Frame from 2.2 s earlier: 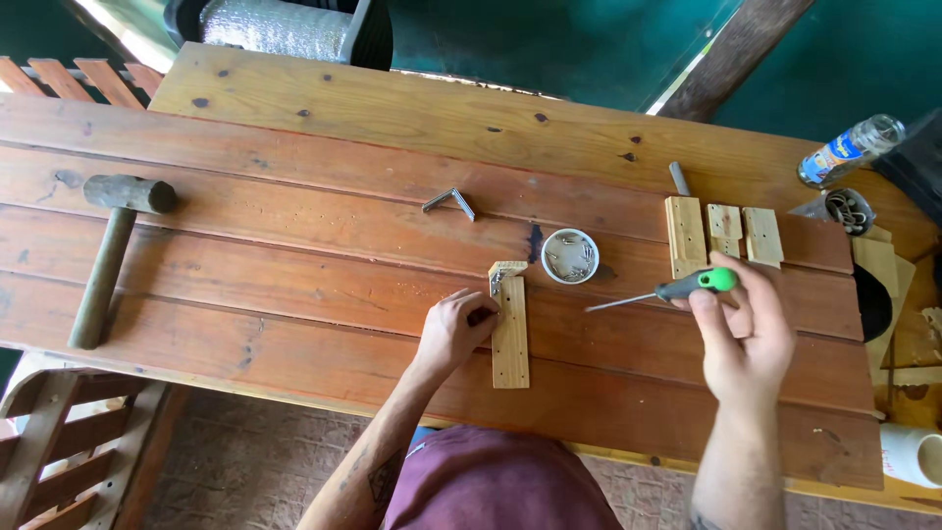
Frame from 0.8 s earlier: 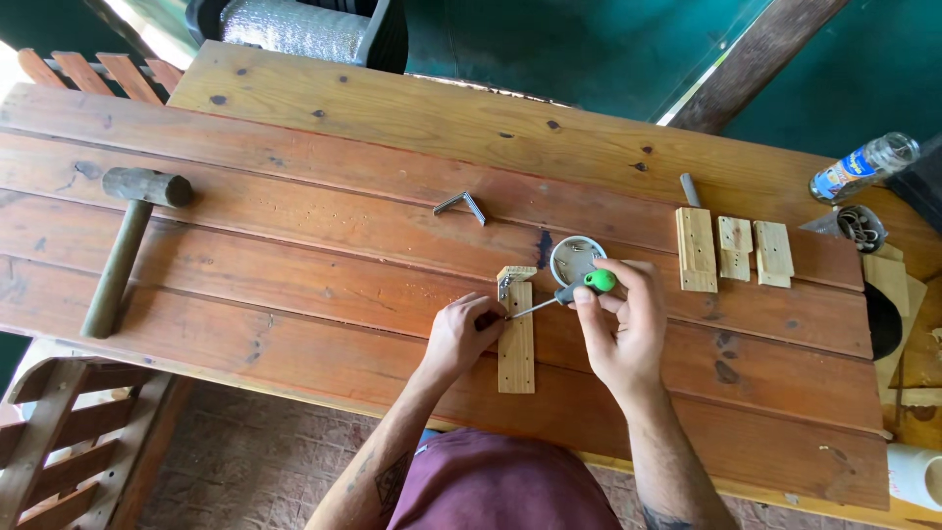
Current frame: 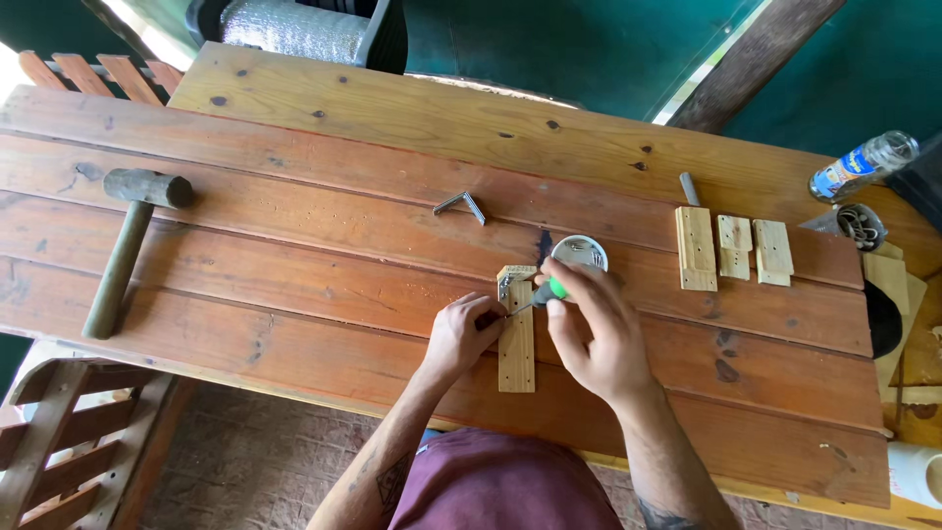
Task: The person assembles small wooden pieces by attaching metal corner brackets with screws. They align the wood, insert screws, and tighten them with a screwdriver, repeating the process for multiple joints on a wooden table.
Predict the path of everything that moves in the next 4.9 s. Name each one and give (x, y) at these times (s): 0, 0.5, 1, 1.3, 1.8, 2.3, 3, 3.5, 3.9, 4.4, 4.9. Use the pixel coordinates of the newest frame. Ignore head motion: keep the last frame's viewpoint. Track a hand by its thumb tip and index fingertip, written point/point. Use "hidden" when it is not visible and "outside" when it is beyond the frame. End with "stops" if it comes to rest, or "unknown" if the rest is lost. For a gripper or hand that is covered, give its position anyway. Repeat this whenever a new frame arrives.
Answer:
green and black screwdriver: (542, 294) (524, 307) (518, 307) (513, 305) (516, 296) (517, 302) (518, 296) (515, 296) (521, 297) (527, 299) (516, 290)
right hand: (557, 297)/(545, 263) (528, 316)/(526, 291) (517, 313)/(514, 292) (515, 316)/(505, 303) (532, 303)/(509, 287) (514, 309)/(514, 288) (516, 317)/(496, 296) (522, 302)/(498, 285) (512, 317)/(497, 298) (516, 308)/(522, 281) (522, 292)/(500, 268)

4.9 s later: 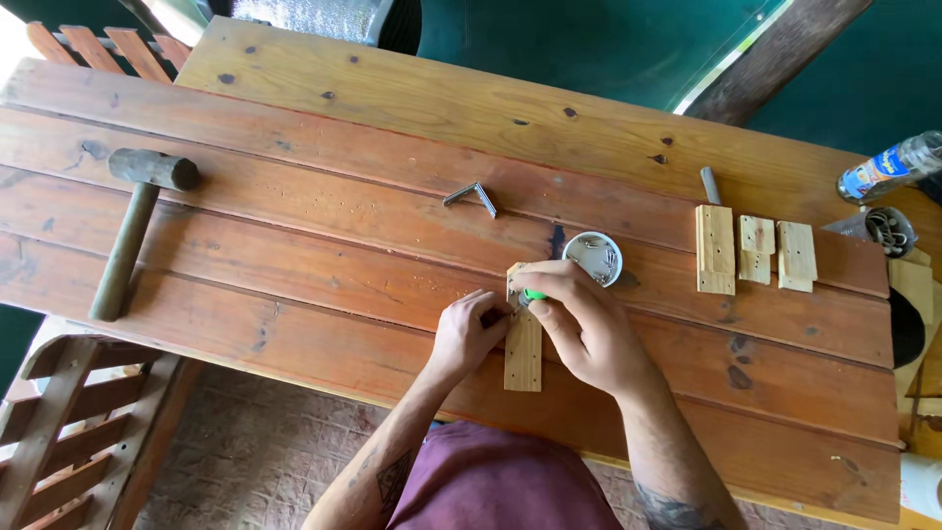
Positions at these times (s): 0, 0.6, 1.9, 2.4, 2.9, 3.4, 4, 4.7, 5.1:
green and black screwdriver: (527, 297) (527, 298) (526, 301) (545, 304) (694, 354) (637, 351) stops
L-shaped wooden assembly with bracket: (523, 330) (523, 330) (523, 329) (523, 330) (530, 341) (520, 342) (373, 255) (280, 149) (278, 156)
left hand: (509, 322)/(507, 314) (509, 323)/(507, 314) (509, 320)/(507, 313) (509, 321)/(512, 312) (511, 327)/(513, 323) (506, 327)/(507, 322) (355, 262)/(347, 231) (284, 201)/(279, 175) (279, 227)/(263, 204)
right hand: (534, 300)/(512, 274) (536, 304)/(511, 279) (523, 307)/(503, 276) (537, 309)/(539, 285) (739, 371)/(755, 361) (658, 348)/(656, 344) (418, 279)/(432, 259) (353, 169)/(350, 162) (389, 206)/(380, 186)

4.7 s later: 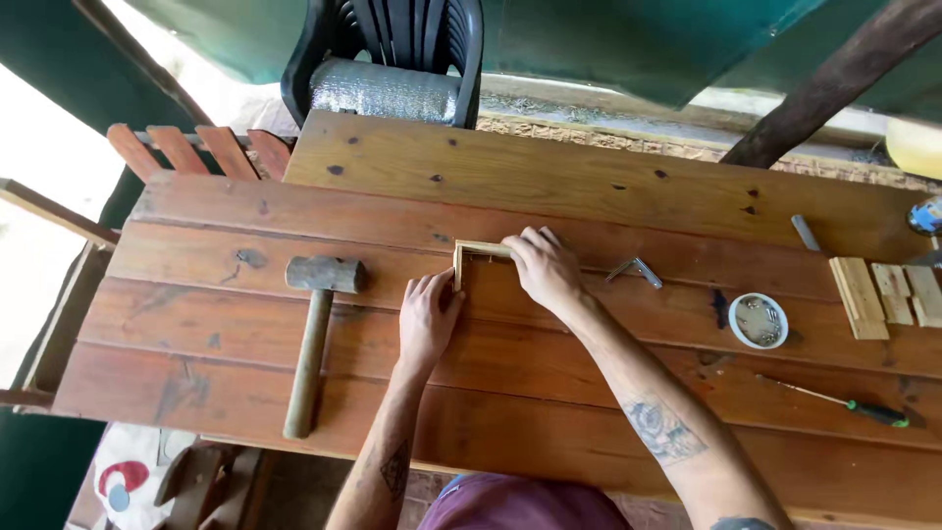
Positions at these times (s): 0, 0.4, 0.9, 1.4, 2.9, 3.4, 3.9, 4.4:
short wooden plank with holes: (861, 291) (861, 291) (861, 291) (846, 250) (697, 299) (658, 339) (652, 341) (659, 348)
long wooden plank with holes: (857, 302) (857, 302) (857, 302) (840, 258) (706, 302) (729, 312) stops
metal corner bracket: (631, 266) (631, 266) (631, 266) (631, 266) (631, 266) (631, 266) (631, 253) (638, 318)
left hand: (463, 296)/(453, 272) (470, 323)/(452, 303) (569, 359)/(559, 324) (564, 358)/(547, 332) (553, 323)/(544, 302) (603, 248)/(595, 252) (618, 249)/(616, 253) (639, 321)/(633, 318)
right hand: (514, 255)/(508, 248) (589, 290)/(583, 273) (750, 344)/(750, 329) (841, 288)/(869, 270) (692, 329)/(720, 323) (658, 369)/(679, 359) (652, 378)/(666, 355) (655, 385)/(665, 362)

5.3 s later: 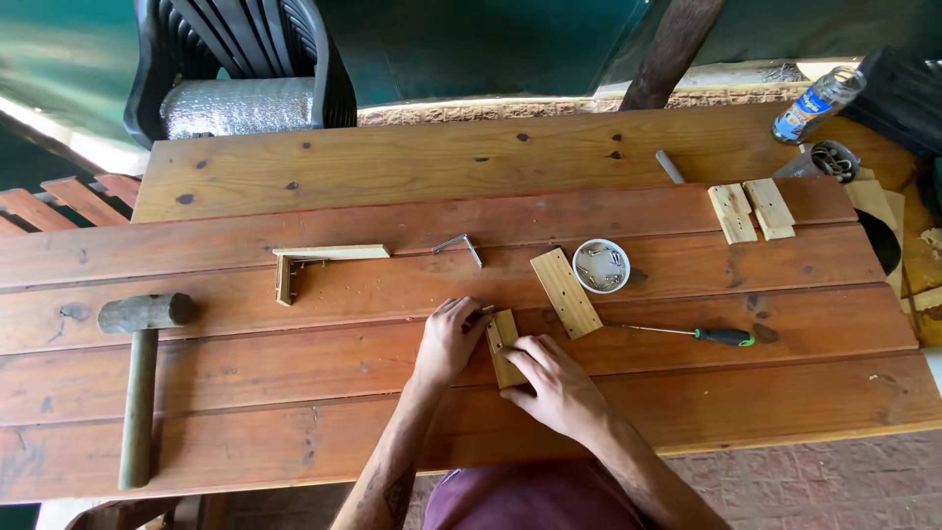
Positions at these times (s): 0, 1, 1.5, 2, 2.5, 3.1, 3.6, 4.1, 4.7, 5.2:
green and black screwdriver: (687, 333) (687, 333) (687, 333) (687, 333) (687, 333) (687, 333) (687, 333) (687, 333) (712, 320) (536, 306)
left hand: (488, 316)/(483, 314) (488, 343)/(491, 319) (489, 346)/(489, 322) (493, 347)/(492, 322) (492, 347)/(492, 321) (491, 345)/(490, 320) (491, 344)/(487, 321) (492, 329)/(489, 323) stops
right hand: (501, 394)/(502, 356) (496, 393)/(500, 359) (553, 324)/(553, 326) (604, 255)/(606, 254) (601, 257)/(600, 253) (502, 327)/(501, 325) (498, 333)/(498, 331) (510, 338)/(504, 327) (762, 352)/(757, 322) (571, 300)/(569, 257)

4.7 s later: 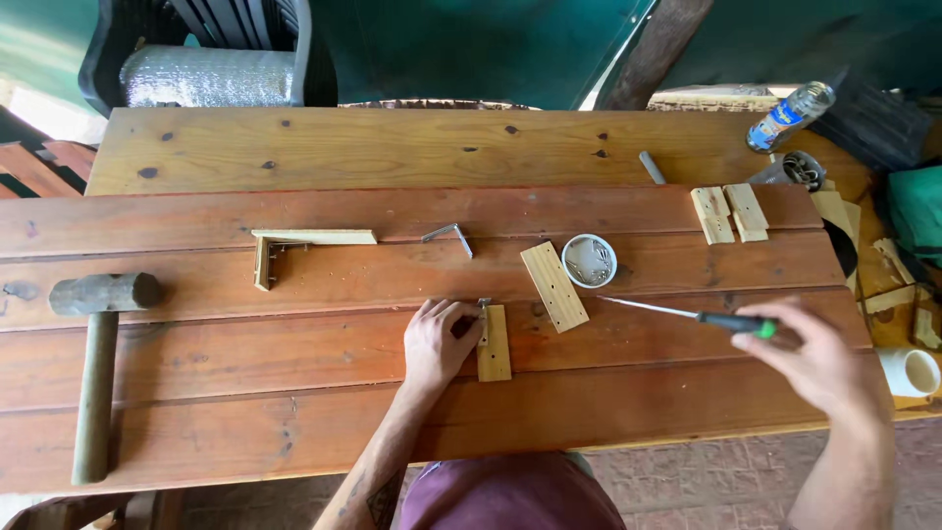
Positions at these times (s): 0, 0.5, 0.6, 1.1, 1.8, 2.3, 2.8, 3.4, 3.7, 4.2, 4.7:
green and black screwdriver: (696, 315) (548, 306) (537, 302) (537, 289) (536, 294) (527, 317) (520, 304) (514, 308) (512, 283) (521, 265) (518, 272)
right hand: (742, 347)/(737, 319) (573, 291)/(573, 248) (555, 285)/(552, 244) (548, 278)/(546, 243) (534, 280)/(533, 245) (504, 295)/(484, 255) (526, 286)/(517, 259) (516, 293)/(509, 261) (525, 290)/(519, 254) (523, 289)/(554, 258) (555, 274)/(537, 243)

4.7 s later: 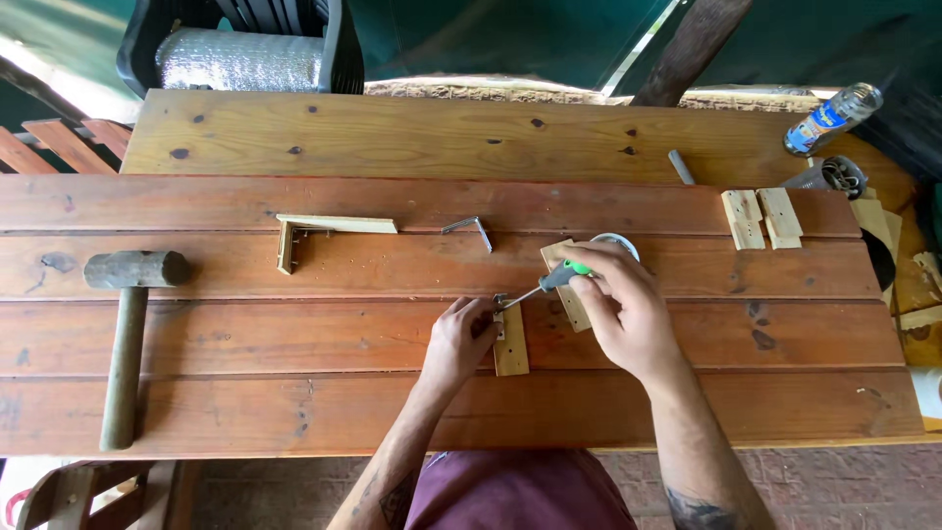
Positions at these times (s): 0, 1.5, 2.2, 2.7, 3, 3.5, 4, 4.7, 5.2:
right hand: (576, 276)/(560, 244) (540, 271)/(564, 247) (567, 280)/(557, 250) (558, 282)/(545, 262) (562, 277)/(563, 254) (548, 279)/(556, 251) (564, 282)/(556, 254) (545, 287)/(561, 261) (532, 291)/(567, 267)

